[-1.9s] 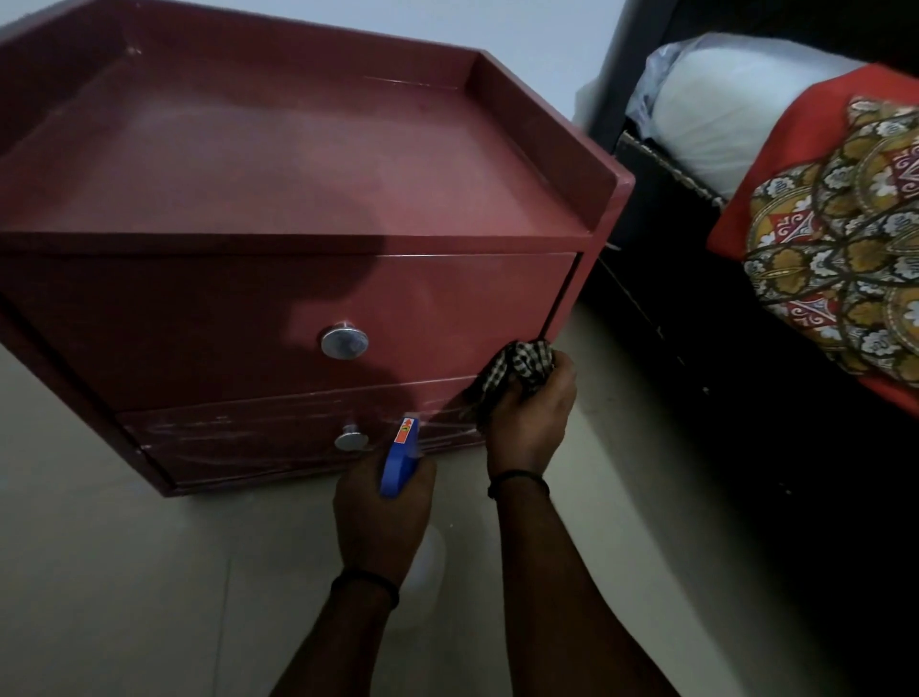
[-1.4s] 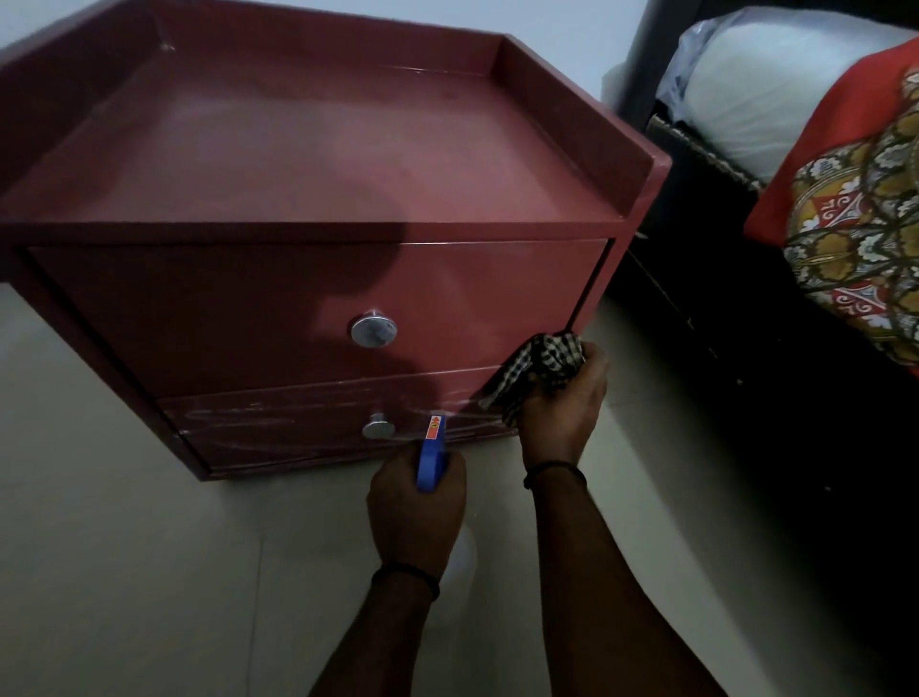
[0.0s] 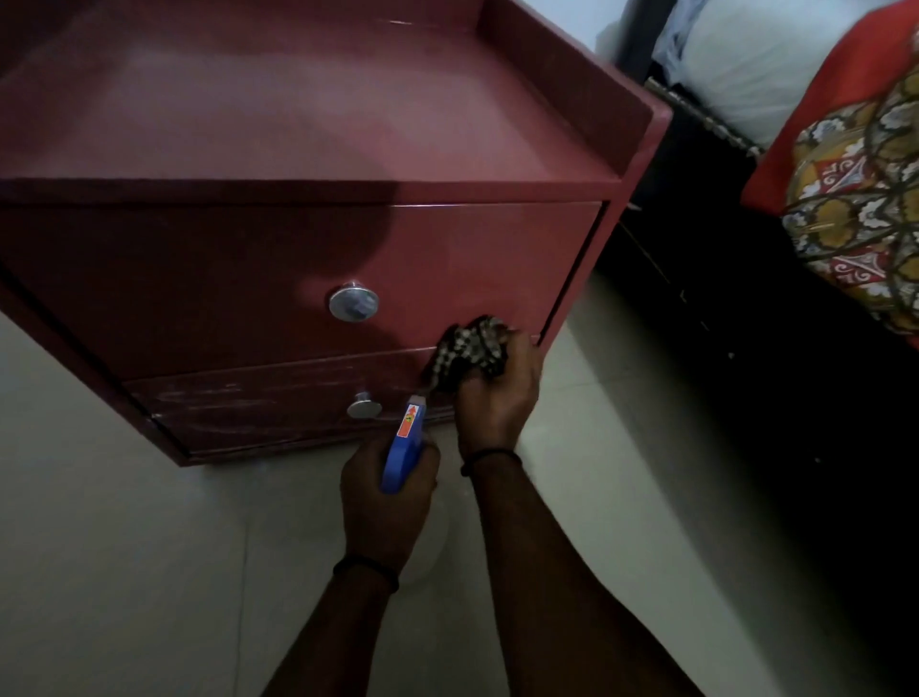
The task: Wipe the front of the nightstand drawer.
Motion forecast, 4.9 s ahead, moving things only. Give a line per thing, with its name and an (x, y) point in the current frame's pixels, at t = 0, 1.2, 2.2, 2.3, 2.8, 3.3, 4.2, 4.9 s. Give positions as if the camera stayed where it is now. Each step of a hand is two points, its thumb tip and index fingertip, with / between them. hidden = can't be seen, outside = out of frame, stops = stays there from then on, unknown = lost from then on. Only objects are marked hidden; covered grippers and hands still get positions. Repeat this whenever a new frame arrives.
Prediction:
spray bottle with blue trigger head: (406, 480) (318, 490) (328, 472) (327, 465) (297, 469) (279, 470) (267, 417) (369, 455)
black and white checkered cloth: (468, 352) (359, 321) (465, 338) (466, 321) (377, 298) (359, 307) (375, 300) (475, 347)
left hand: (433, 445)/(422, 446) (346, 457)/(343, 465) (352, 425)/(354, 437) (350, 413)/(353, 428) (329, 446)/(324, 459) (314, 430)/(313, 431) (305, 366)/(307, 382) (405, 415)/(401, 418)
right hand: (487, 367)/(494, 343) (343, 363)/(348, 314) (461, 370)/(463, 328) (470, 333)/(494, 303) (337, 308)/(398, 274) (327, 350)/(318, 323) (339, 336)/(355, 313) (455, 372)/(476, 336)

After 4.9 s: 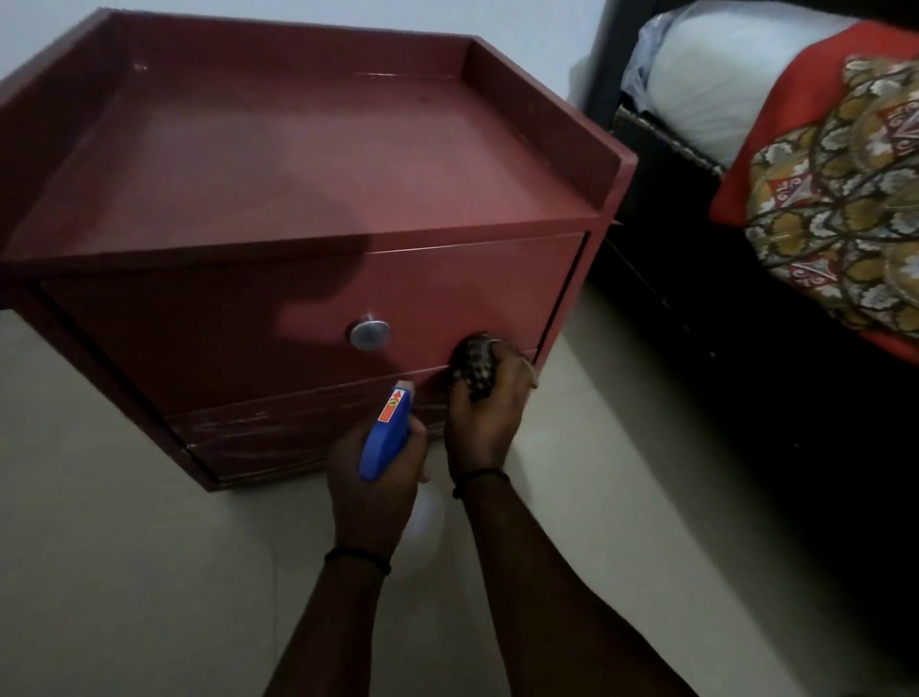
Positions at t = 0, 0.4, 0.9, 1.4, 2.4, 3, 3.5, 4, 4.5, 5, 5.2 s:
spray bottle with blue trigger head: (392, 466) (442, 478) (435, 512) (438, 536) (429, 539) (430, 532) (430, 532) (426, 537) (423, 520) (425, 529) (422, 530)
black and white checkered cloth: (478, 362) (563, 337) (525, 386) (518, 404) (523, 386) (516, 386) (512, 396) (516, 388) (473, 399) (495, 387) (485, 390)
left hand: (422, 428)/(417, 431) (470, 444)/(462, 456) (458, 489)/(453, 474) (462, 509)/(457, 487) (462, 510)/(451, 495) (450, 512)/(445, 498) (450, 519)/(445, 494) (451, 522)/(444, 491) (444, 506)/(426, 469) (446, 509)/(432, 475) (444, 507)/(431, 479)
right hand: (462, 386)/(478, 352) (543, 367)/(553, 343) (527, 401)/(529, 383) (526, 402)/(528, 393) (521, 399)/(525, 391) (515, 400)/(518, 387) (503, 398)/(516, 387) (497, 400)/(506, 385) (465, 418)/(466, 399) (488, 393)/(500, 373) (457, 404)/(492, 375)

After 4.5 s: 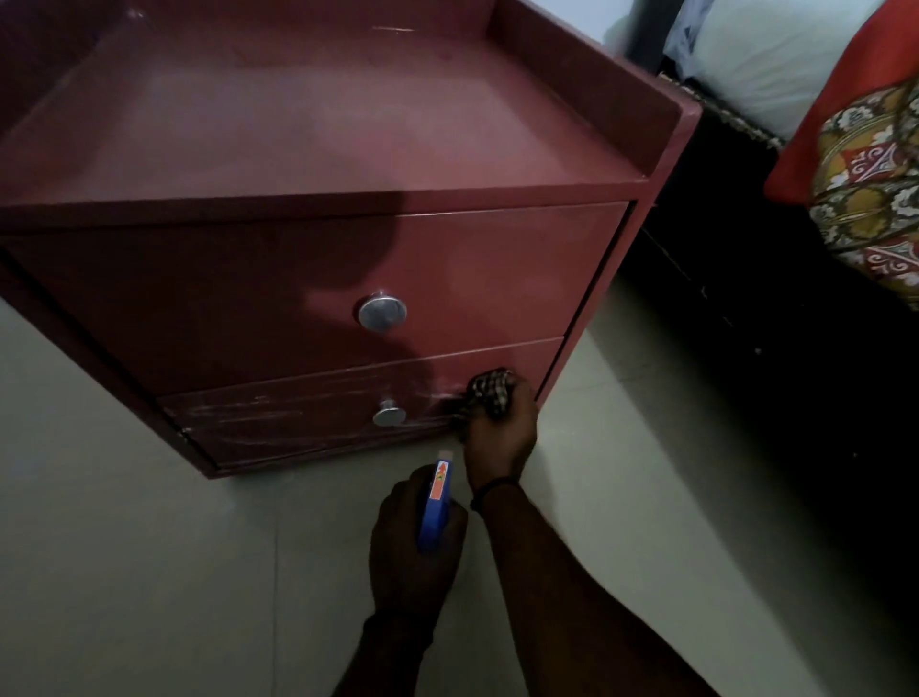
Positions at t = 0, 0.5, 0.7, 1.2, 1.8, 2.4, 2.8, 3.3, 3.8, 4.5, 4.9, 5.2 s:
spray bottle with blue trigger head: (434, 523) (435, 532) (432, 532) (412, 530) (392, 531) stops
black and white checkered cloth: (490, 391) (514, 379) (503, 382) (476, 392) (504, 384) (443, 395) (443, 393) (468, 399) (511, 397) (515, 405) (500, 411) (493, 399)
left hand: (457, 509)/(438, 467) (459, 511)/(444, 473) (456, 509)/(442, 477) (435, 512)/(418, 474) (416, 511)/(394, 471) (415, 502)/(406, 472) (418, 507)/(410, 477) (413, 507)/(386, 470) (415, 505)/(396, 470) (414, 508)/(393, 472) (415, 511)/(397, 474) (420, 504)/(401, 468)
right hand: (480, 412)/(482, 391) (506, 385)/(520, 364) (472, 396)/(511, 366) (462, 412)/(483, 381) (484, 403)/(505, 381) (417, 412)/(439, 387) (424, 408)/(441, 384) (448, 417)/(456, 391) (499, 402)/(510, 390) (517, 407)/(528, 398) (500, 414)/(509, 400) (488, 405)/(495, 386)

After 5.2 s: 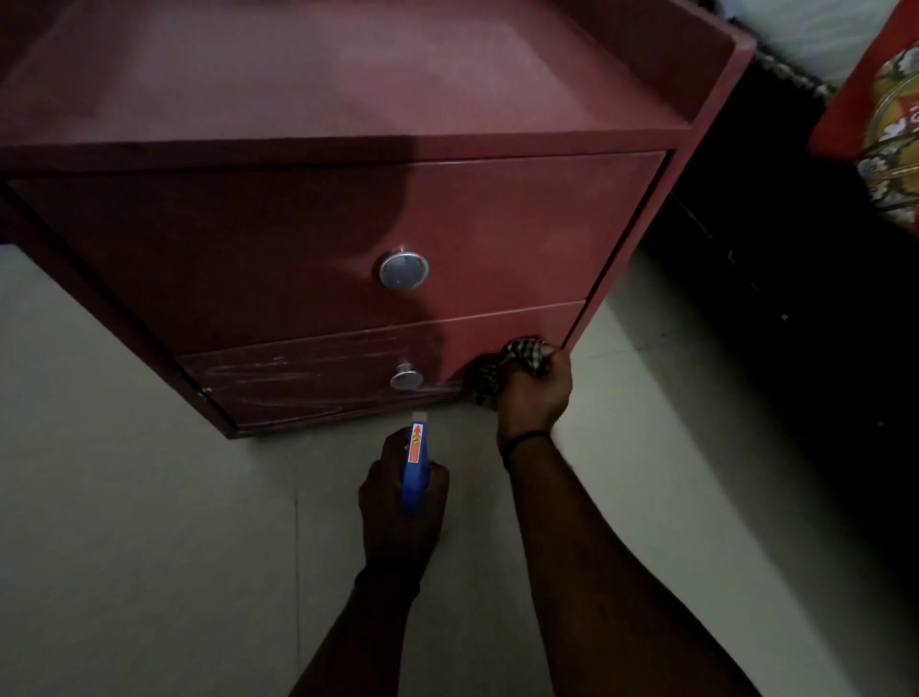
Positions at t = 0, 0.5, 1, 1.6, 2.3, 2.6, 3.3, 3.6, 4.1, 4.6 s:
spray bottle with blue trigger head: (414, 486) (410, 486) (334, 507) (333, 506) (307, 512) (266, 524) (222, 543) (224, 540) (224, 539) (278, 509)
black and white checkered cloth: (511, 364) (447, 355) (434, 350) (464, 333) (380, 341) (328, 346) (253, 369) (251, 368) (262, 360) (284, 379)
left hand: (438, 464)/(419, 429) (432, 464)/(418, 431) (360, 491)/(346, 458) (359, 480)/(340, 449) (325, 484)/(306, 459) (286, 490)/(262, 467) (236, 504)/(206, 481) (234, 499)/(213, 476) (233, 500)/(201, 476) (290, 477)/(264, 454)
right hand: (506, 370)/(515, 350) (433, 375)/(433, 345) (384, 385)/(403, 335) (431, 384)/(424, 330) (352, 386)/(325, 345) (310, 386)/(286, 344) (230, 412)/(197, 395) (219, 402)/(197, 389) (261, 394)/(232, 362) (294, 382)/(296, 350)

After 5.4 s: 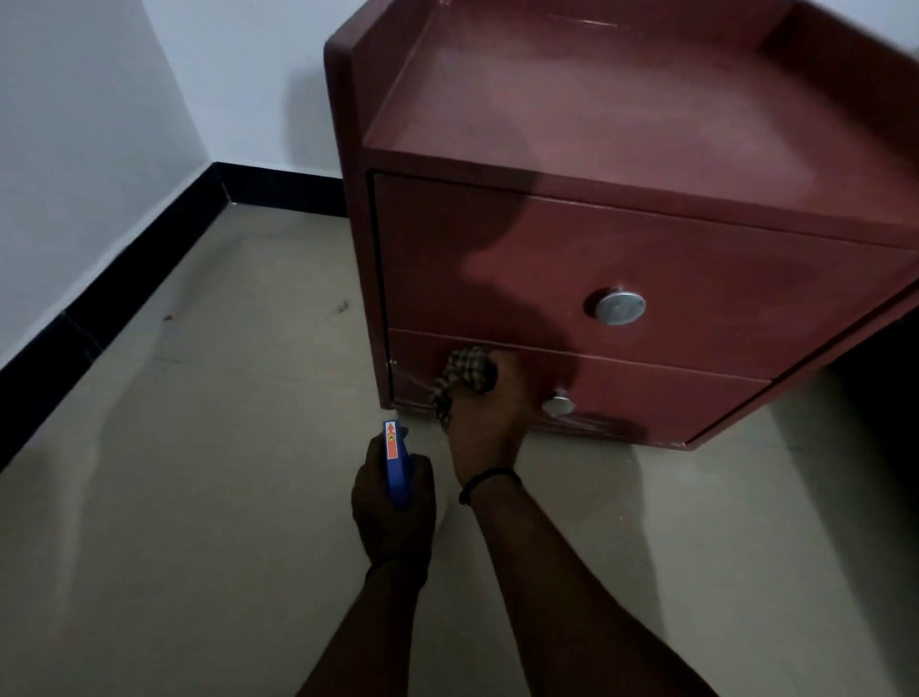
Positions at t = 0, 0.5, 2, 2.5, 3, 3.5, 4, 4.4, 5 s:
spray bottle with blue trigger head: (399, 483) (378, 484) (376, 481) (377, 483) (376, 487) (377, 481) (423, 480) (435, 474) (446, 472)
black and white checkered cloth: (464, 377) (399, 379) (426, 400) (429, 414) (429, 390) (463, 392) (561, 377) (546, 382) (561, 399)
left hand: (419, 456)/(400, 427) (391, 452)/(371, 424) (395, 452)/(378, 427) (398, 455)/(376, 427) (397, 459)/(383, 428) (401, 455)/(388, 425) (447, 461)/(433, 431) (461, 459)/(453, 432) (470, 458)/(451, 427)
right hand: (458, 389)/(467, 359) (396, 392)/(387, 373) (431, 397)/(434, 382) (448, 400)/(470, 395) (446, 383)/(465, 374) (503, 387)/(520, 381) (584, 364)/(604, 359) (580, 375)/(595, 370) (571, 373)/(581, 377)

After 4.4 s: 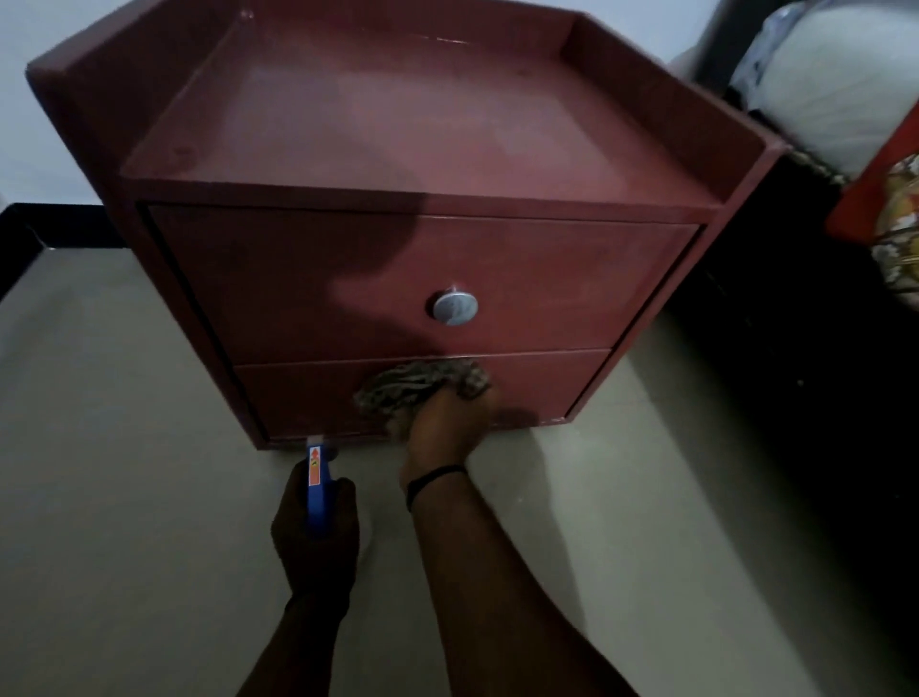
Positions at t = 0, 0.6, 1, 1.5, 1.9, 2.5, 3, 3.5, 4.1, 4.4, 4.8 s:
spray bottle with blue trigger head: (319, 506) (333, 501) (328, 505) (330, 507) (336, 504) (375, 505) (378, 508) (380, 508) (378, 506) (384, 504) (387, 506)
black and white checkered cloth: (418, 388) (437, 401) (412, 467) (405, 432) (403, 426) (533, 454) (523, 406) (493, 386) (494, 425) (493, 433) (521, 431)
left hand: (346, 483)/(332, 458) (357, 480)/(333, 452) (355, 477)/(339, 459) (356, 480)/(332, 457) (359, 478)/(337, 456) (402, 480)/(390, 453) (405, 484)/(393, 462) (408, 484)/(397, 465) (407, 482)/(399, 466) (409, 486)/(403, 467) (416, 481)/(414, 456)
right hand: (449, 374)/(462, 366) (440, 374)/(454, 376) (444, 434)/(440, 431) (426, 397)/(430, 400) (433, 396)/(439, 392) (565, 426)/(566, 425) (527, 414)/(527, 395) (476, 412)/(473, 393) (522, 418)/(536, 407) (505, 415)/(514, 399) (522, 412)/(527, 414)

